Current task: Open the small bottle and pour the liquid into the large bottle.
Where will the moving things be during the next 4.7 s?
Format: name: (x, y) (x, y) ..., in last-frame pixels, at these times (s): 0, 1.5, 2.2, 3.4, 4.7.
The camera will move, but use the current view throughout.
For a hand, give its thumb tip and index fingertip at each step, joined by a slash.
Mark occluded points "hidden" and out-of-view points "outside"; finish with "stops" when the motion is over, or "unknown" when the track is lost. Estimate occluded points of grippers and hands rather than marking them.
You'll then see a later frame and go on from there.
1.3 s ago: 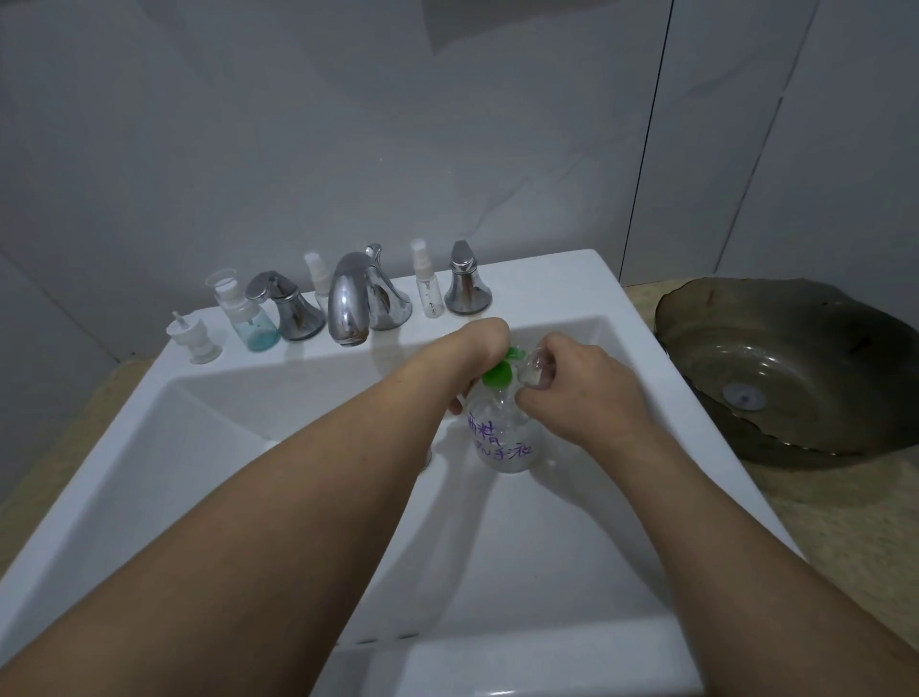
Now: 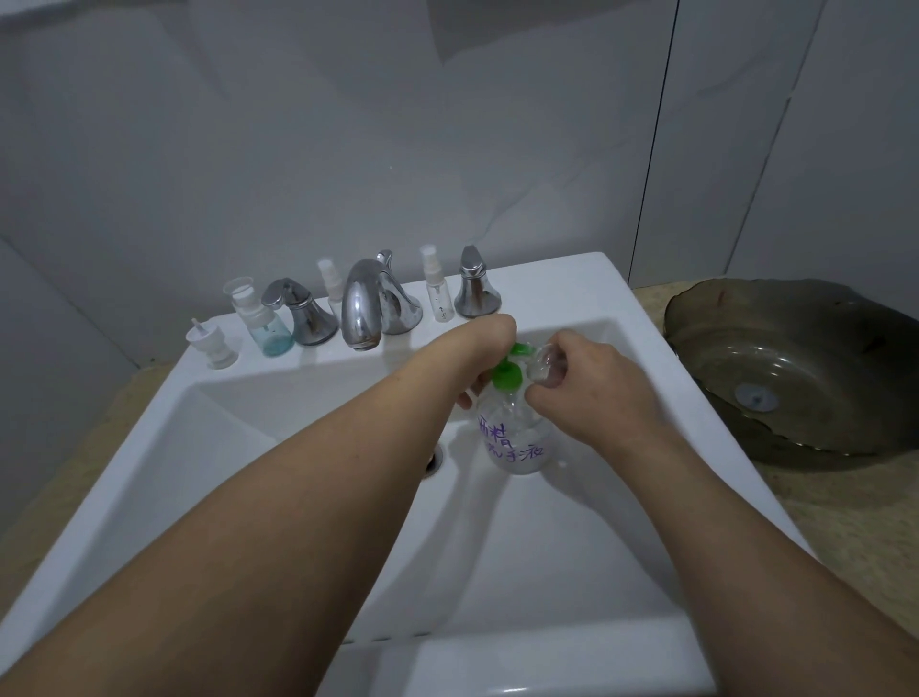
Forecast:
left hand: (501, 343)/(505, 379) (499, 367)/(510, 385) (508, 351)/(510, 388) (498, 357)/(506, 386) (505, 354)/(511, 381)

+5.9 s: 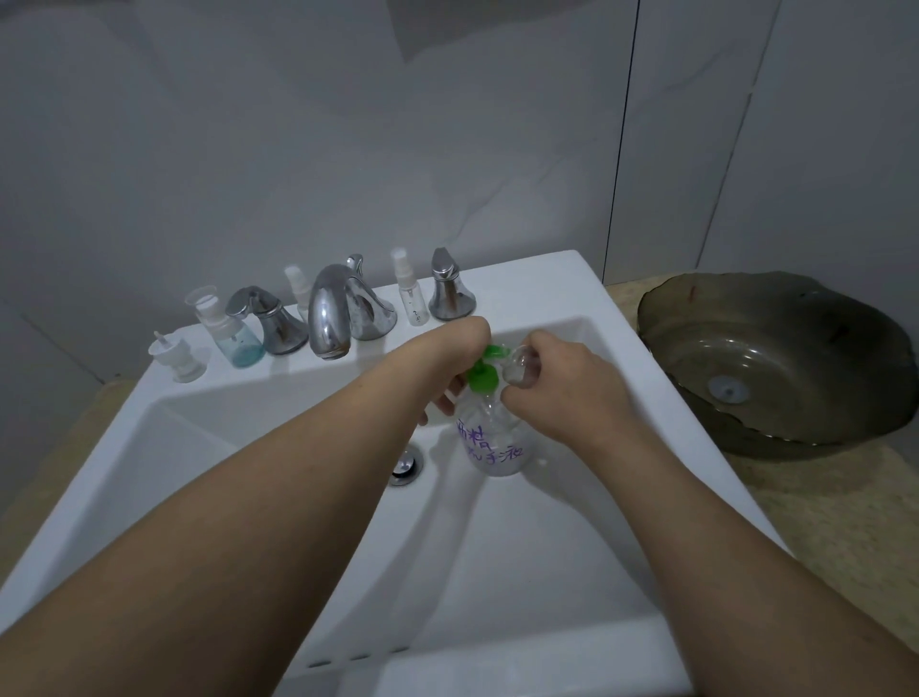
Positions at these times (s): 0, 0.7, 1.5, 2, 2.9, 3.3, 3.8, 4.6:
left hand: (485, 348)/(488, 387) (472, 362)/(484, 389) (472, 355)/(486, 386) (479, 354)/(491, 382) (475, 363)/(488, 386) (478, 348)/(484, 387) (470, 361)/(483, 376) (480, 343)/(486, 385)

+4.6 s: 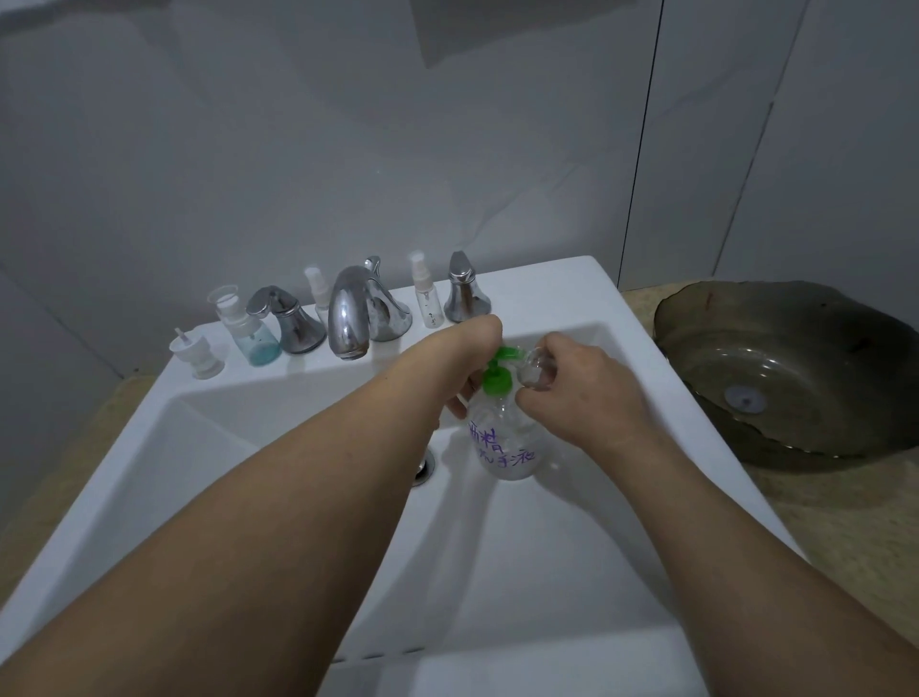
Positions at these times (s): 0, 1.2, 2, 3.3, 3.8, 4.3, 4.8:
left hand: (495, 346)/(500, 388) (495, 352)/(496, 396) (494, 349)/(496, 389) (486, 353)/(492, 380) (486, 363)/(491, 370) (485, 349)/(493, 380) (479, 365)/(487, 368)

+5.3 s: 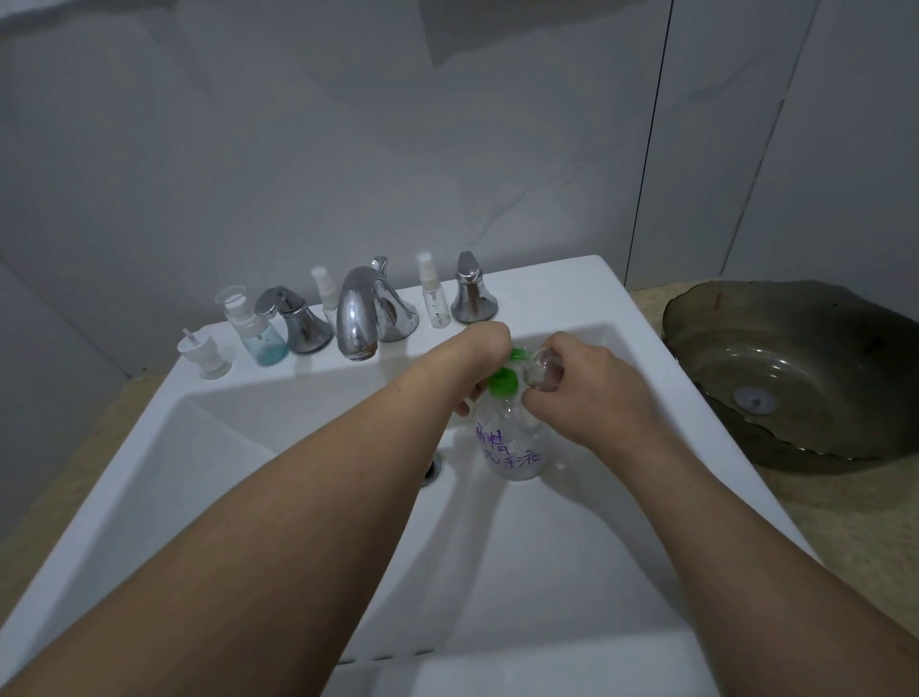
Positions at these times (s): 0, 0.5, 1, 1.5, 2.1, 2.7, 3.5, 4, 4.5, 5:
left hand: (492, 350)/(496, 382) (485, 368)/(494, 370) (491, 354)/(497, 383) (489, 371)/(499, 382) (496, 353)/(502, 384) (493, 368)/(502, 380) (493, 372)/(509, 387) (494, 351)/(503, 383) (493, 373)/(508, 390) (495, 349)/(502, 381)

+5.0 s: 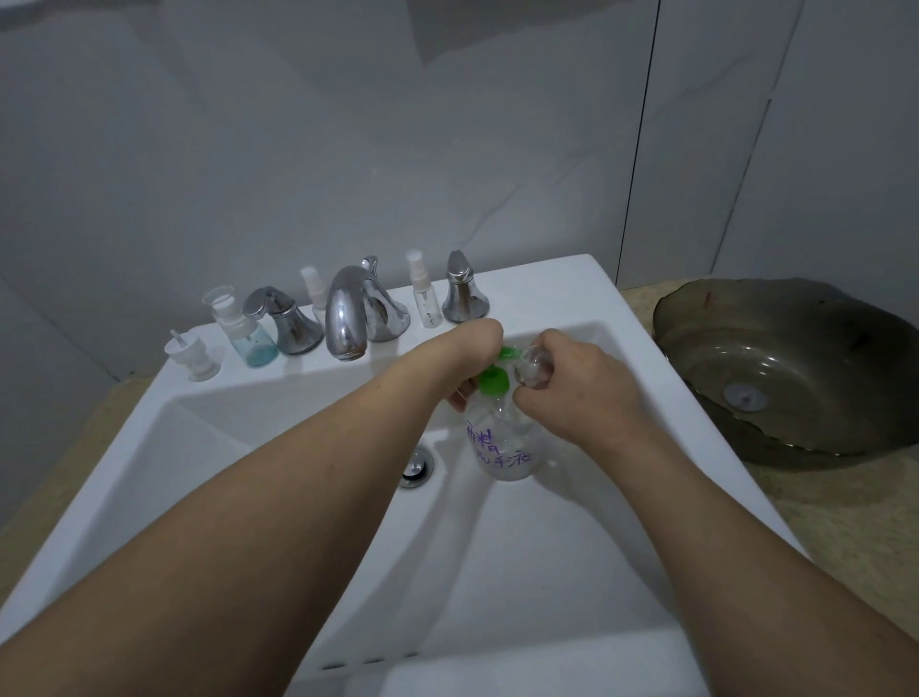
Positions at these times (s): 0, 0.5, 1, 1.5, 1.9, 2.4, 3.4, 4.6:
left hand: (486, 348)/(494, 380) (485, 370)/(498, 383) (485, 353)/(493, 383) (488, 347)/(490, 379) (483, 353)/(491, 383) stops
right hand: (520, 383)/(532, 359) (522, 388)/(537, 366) (519, 386)/(531, 361) (523, 385)/(537, 353) (526, 384)/(552, 375) (527, 390)/(547, 377) (530, 386)/(552, 376) (526, 385)/(547, 368)

